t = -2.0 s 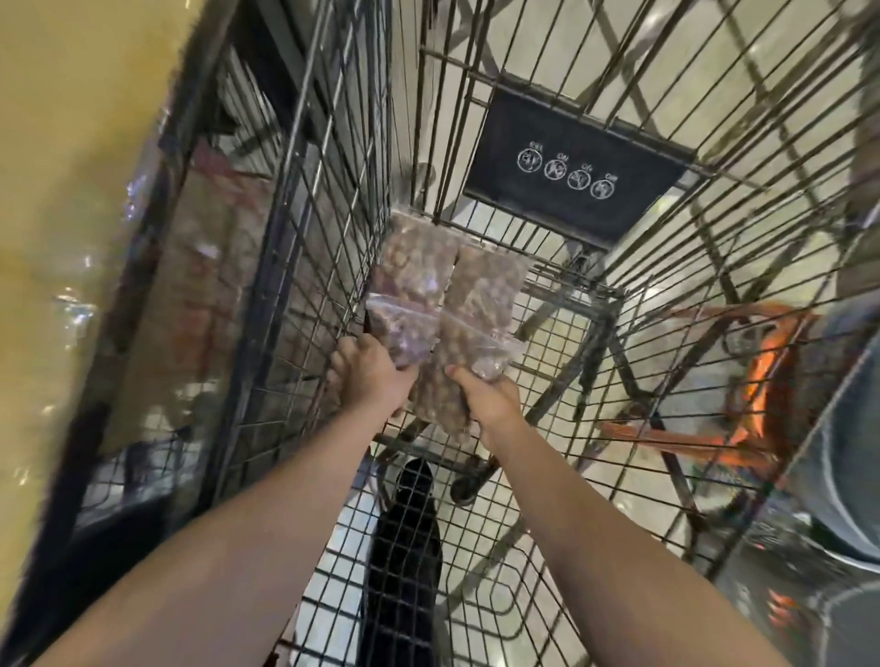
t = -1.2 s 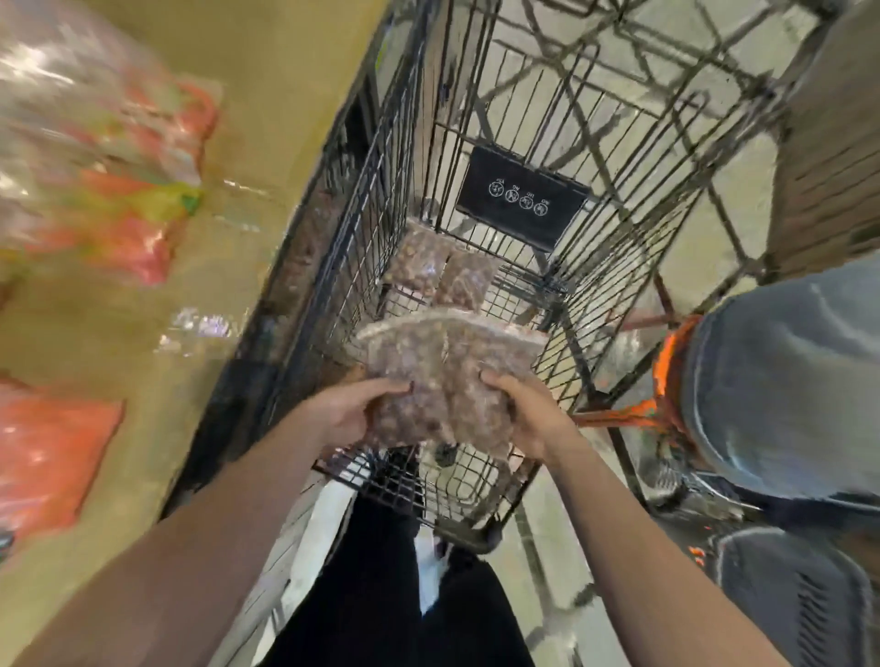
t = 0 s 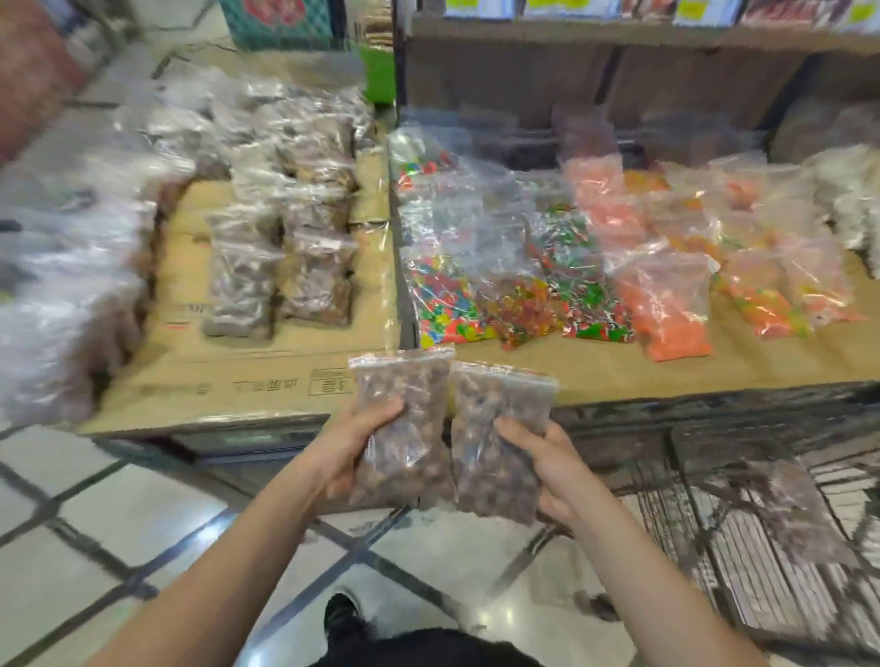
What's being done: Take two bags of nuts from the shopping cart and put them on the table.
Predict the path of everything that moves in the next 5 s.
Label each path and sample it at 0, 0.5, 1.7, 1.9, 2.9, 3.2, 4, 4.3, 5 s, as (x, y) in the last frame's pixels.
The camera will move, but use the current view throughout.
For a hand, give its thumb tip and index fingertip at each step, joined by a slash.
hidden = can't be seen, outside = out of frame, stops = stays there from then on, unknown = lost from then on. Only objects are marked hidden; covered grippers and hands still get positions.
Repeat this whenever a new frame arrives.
clear zip bag of round brown nuts: (400, 429) (195, 360) (185, 184) (204, 173) (202, 162) (202, 162) (202, 162) (202, 162) hidden
clear zip bag of round brown nuts: (498, 440) (287, 348) (263, 195) (261, 196) (162, 176) (182, 198) (178, 199) (178, 199) hidden
left hand: (408, 409)/(411, 401) (176, 333)/(188, 324) (182, 150)/(182, 163) (200, 145)/(197, 154) (65, 182)/(63, 177) outside (64, 199)/(86, 192) (167, 284)/(192, 263) (474, 515)/(492, 474)
right hand: (490, 429)/(493, 419) (263, 332)/(297, 326) (241, 169)/(280, 192) (237, 179)/(273, 198) (139, 133)/(188, 163) (166, 161)/(227, 189) (112, 208)/(146, 190) (184, 292)/(234, 279) (496, 565)/(538, 570)

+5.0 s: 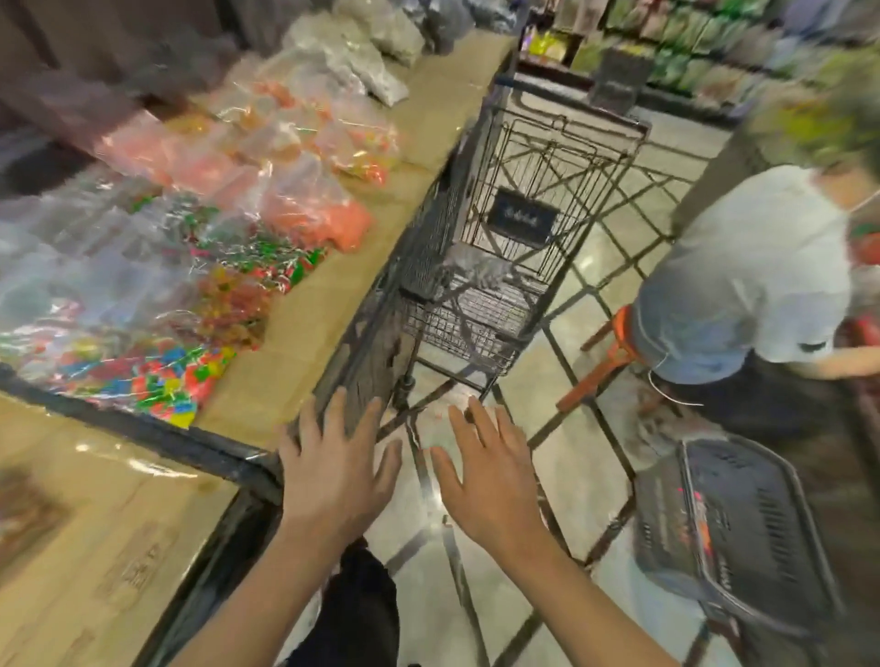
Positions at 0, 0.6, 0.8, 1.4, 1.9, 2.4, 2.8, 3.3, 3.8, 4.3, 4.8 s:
clear zip bag of round brown nuts: (463, 261) (463, 261) (463, 261) (463, 261) (463, 261) (463, 262) (471, 266) (473, 252) (483, 227) (422, 290) (291, 575)
clear zip bag of round brown nuts: (490, 272) (490, 272) (490, 272) (490, 272) (490, 272) (492, 270) (498, 272) (515, 245) (531, 218) (475, 245) (362, 437)
left hand: (394, 447)/(368, 417) (455, 272)/(438, 268) (471, 252)/(456, 247) (487, 230)/(475, 224) (474, 247)/(463, 237) (473, 256)/(460, 261) (481, 263)/(466, 261) (484, 239)/(476, 252) (502, 202)/(485, 214) (440, 251)/(411, 267) (314, 554)/(268, 555)
right hand: (436, 449)/(451, 421) (488, 281)/(498, 275) (505, 254)/(514, 254) (514, 228)/(519, 232) (499, 256)/(505, 266) (486, 256)/(495, 275) (489, 265)/(496, 273) (506, 233)/(508, 252) (530, 208)/(516, 227) (473, 244)/(459, 245) (349, 439)/(332, 434)

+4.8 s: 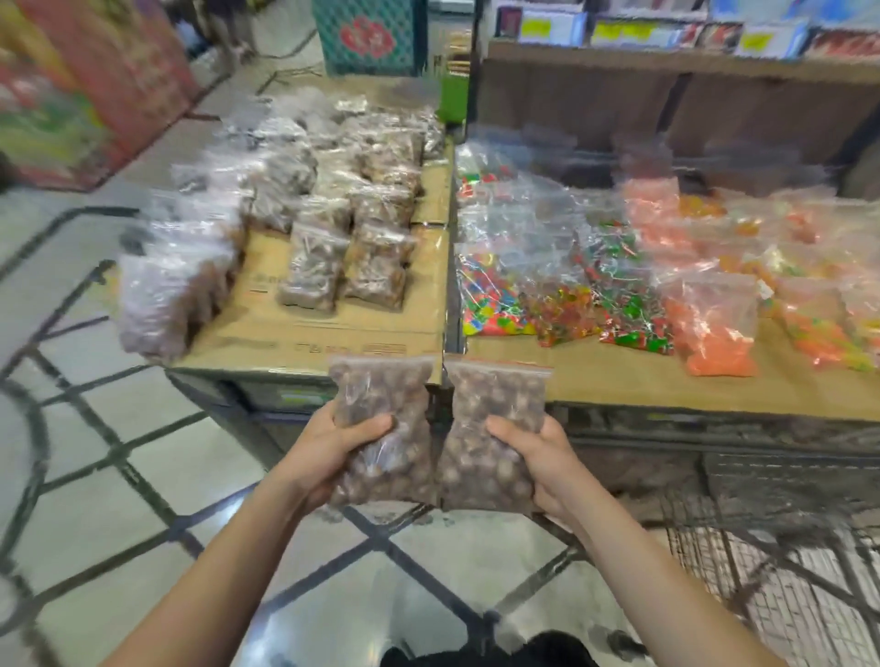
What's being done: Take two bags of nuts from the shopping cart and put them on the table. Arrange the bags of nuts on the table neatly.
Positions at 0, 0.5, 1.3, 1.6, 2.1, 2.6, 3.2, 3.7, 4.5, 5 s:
clear zip bag of round brown nuts: (382, 430) (261, 373) (265, 215) (268, 218) (261, 219) stops
clear zip bag of round brown nuts: (491, 436) (381, 367) (359, 231) (348, 234) (307, 242) (268, 270) (275, 288) stops
left hand: (393, 426)/(390, 404) (262, 350)/(265, 346) (277, 191)/(260, 203) (279, 199)/(267, 212) (271, 201)/(250, 204) (170, 210)/(179, 213) (167, 219)/(174, 219) (215, 212)/(218, 207) (278, 150)/(274, 138) (288, 161)/(288, 151)
right hand: (484, 425)/(485, 413) (358, 347)/(374, 344) (335, 198)/(346, 210) (321, 196)/(339, 210) (268, 198)/(299, 216) (235, 213)/(278, 239) (249, 244)/(300, 253) (247, 212)/(271, 198) (280, 145)/(294, 131) (291, 162)/(297, 148)

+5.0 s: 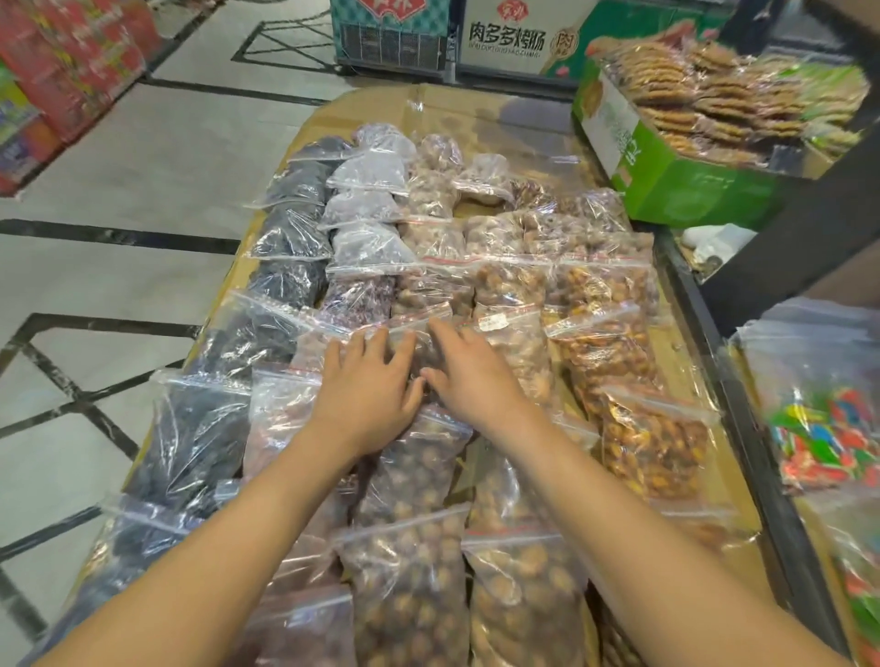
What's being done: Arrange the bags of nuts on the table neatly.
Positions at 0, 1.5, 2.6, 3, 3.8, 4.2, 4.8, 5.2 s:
clear zip bag of round brown nuts: (417, 347) (430, 375) stops
left hand: (421, 374)/(408, 330) (415, 429)/(434, 344) (397, 475)/(407, 431) (388, 511)/(401, 472) (421, 512)/(428, 426) (411, 506)/(418, 399) (422, 523)/(427, 421) (425, 438)/(441, 391)
right hand: (423, 371)/(429, 329) (462, 419)/(443, 344) (468, 457)/(450, 427) (424, 487)/(460, 419) (431, 509)/(448, 446) (418, 505)/(437, 408) (436, 512)/(446, 410) (436, 511)/(440, 457)

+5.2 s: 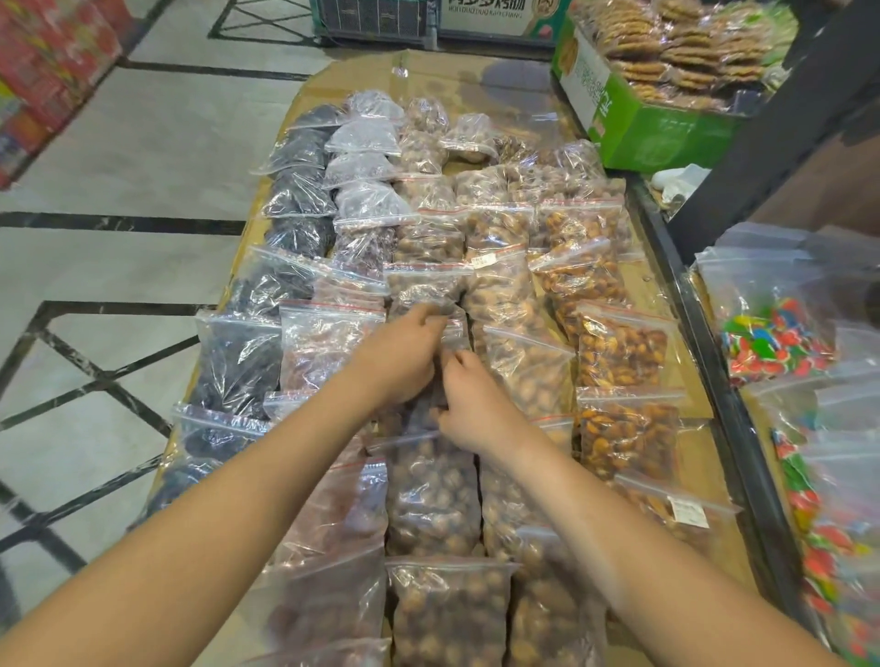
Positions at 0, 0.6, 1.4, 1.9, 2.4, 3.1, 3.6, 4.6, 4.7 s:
clear zip bag of round brown nuts: (428, 374) (418, 399) (421, 378) (422, 382) (433, 390) stops
left hand: (428, 352)/(440, 316) (487, 328)/(445, 285) (404, 425)/(412, 390) (399, 437)/(408, 413) (419, 437)/(421, 371) (426, 508)/(431, 489) (421, 564)/(433, 482) (432, 631)/(444, 548) (438, 642)/(447, 550)
right hand: (441, 411)/(443, 371) (434, 421)/(443, 381) (446, 432)/(452, 389) (430, 411)/(453, 389) (446, 456)/(448, 389) (467, 495)/(458, 484) (460, 589)/(459, 523) (463, 605)/(467, 606) (462, 609)/(465, 609)

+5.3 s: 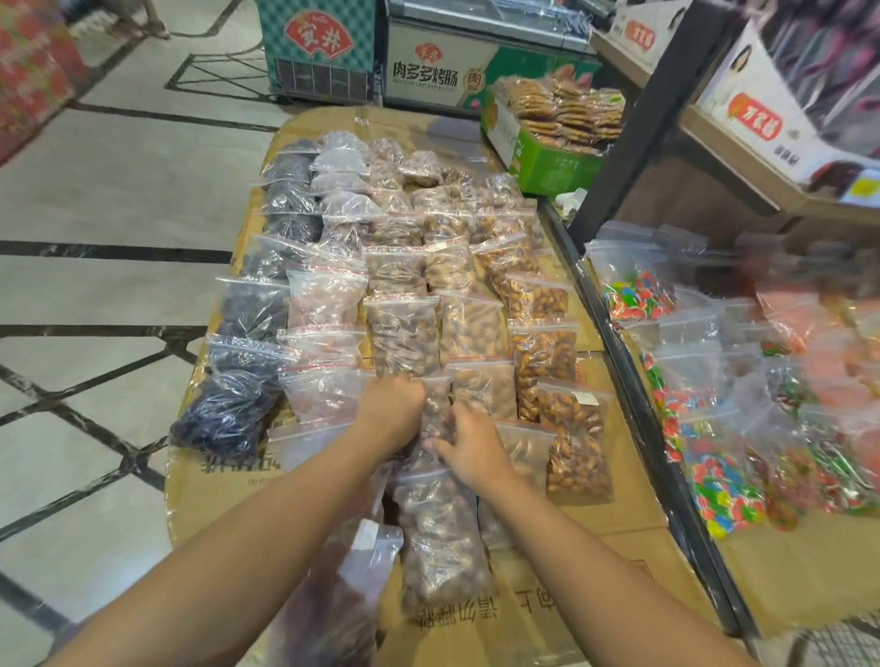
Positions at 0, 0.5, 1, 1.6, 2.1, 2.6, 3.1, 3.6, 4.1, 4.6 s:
clear zip bag of round brown nuts: (422, 419) (416, 419) (419, 422) (419, 419) (419, 419) (419, 419) (419, 419) (418, 416) (413, 428) (413, 436)
clear zip bag of round brown nuts: (441, 540) (441, 540) (441, 540) (425, 527) (429, 521) (435, 524) (442, 522) (439, 545) (441, 522) hidden
left hand: (409, 404)/(410, 397) (423, 446)/(419, 397) (435, 472)/(442, 435) (453, 592)/(440, 516) (439, 568)/(432, 499) (456, 551)/(435, 492) (463, 556)/(442, 488) (436, 430)/(417, 384) (417, 349)/(409, 339) (421, 283)/(410, 253)
right hand: (421, 443)/(443, 429) (434, 441)/(437, 395) (471, 459)/(451, 404) (473, 570)/(458, 508) (465, 551)/(452, 485) (461, 568)/(451, 493) (473, 564)/(456, 497) (446, 530)/(443, 460) (435, 414)/(436, 404) (438, 276)/(448, 250)

